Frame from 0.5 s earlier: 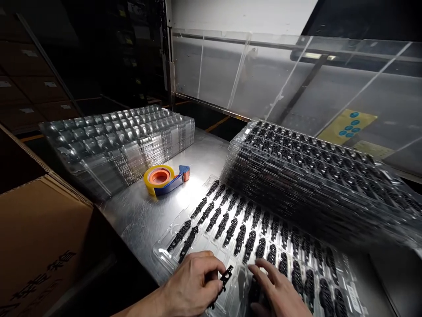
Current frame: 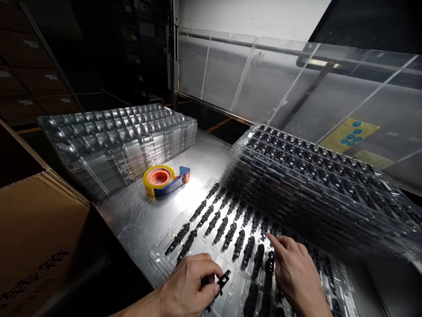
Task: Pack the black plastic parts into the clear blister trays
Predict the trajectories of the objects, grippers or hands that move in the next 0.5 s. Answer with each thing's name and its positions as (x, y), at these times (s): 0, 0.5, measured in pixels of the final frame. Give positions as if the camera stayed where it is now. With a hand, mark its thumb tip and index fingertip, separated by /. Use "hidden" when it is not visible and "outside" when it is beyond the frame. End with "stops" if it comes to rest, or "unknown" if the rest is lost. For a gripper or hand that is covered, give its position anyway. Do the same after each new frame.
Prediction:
black plastic part: (220, 285) (233, 288)
left hand: (212, 288)/(224, 284) (227, 292)/(237, 291)
right hand: (281, 256)/(267, 239) (282, 280)/(270, 258)

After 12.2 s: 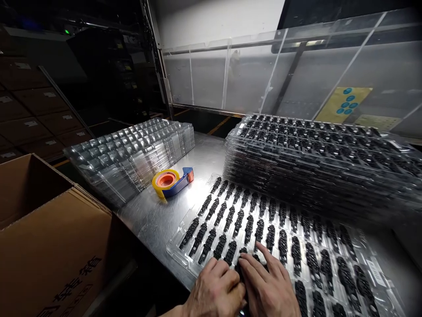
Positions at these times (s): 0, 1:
clear blister tray filled with black parts: (274, 249) (270, 264)
black plastic part: (241, 261) (239, 269)
left hand: (248, 297)/(238, 293) (184, 228)/(185, 216)

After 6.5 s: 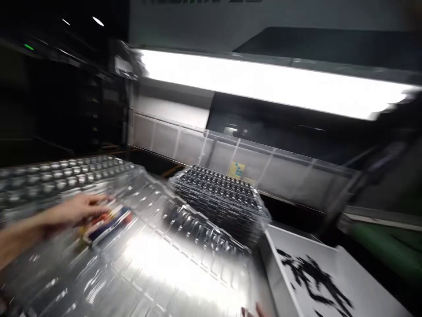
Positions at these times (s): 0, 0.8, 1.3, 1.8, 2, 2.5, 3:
bunch of black plastic parts: (315, 280) (315, 280) (316, 282) outside outside (308, 288) (257, 263)

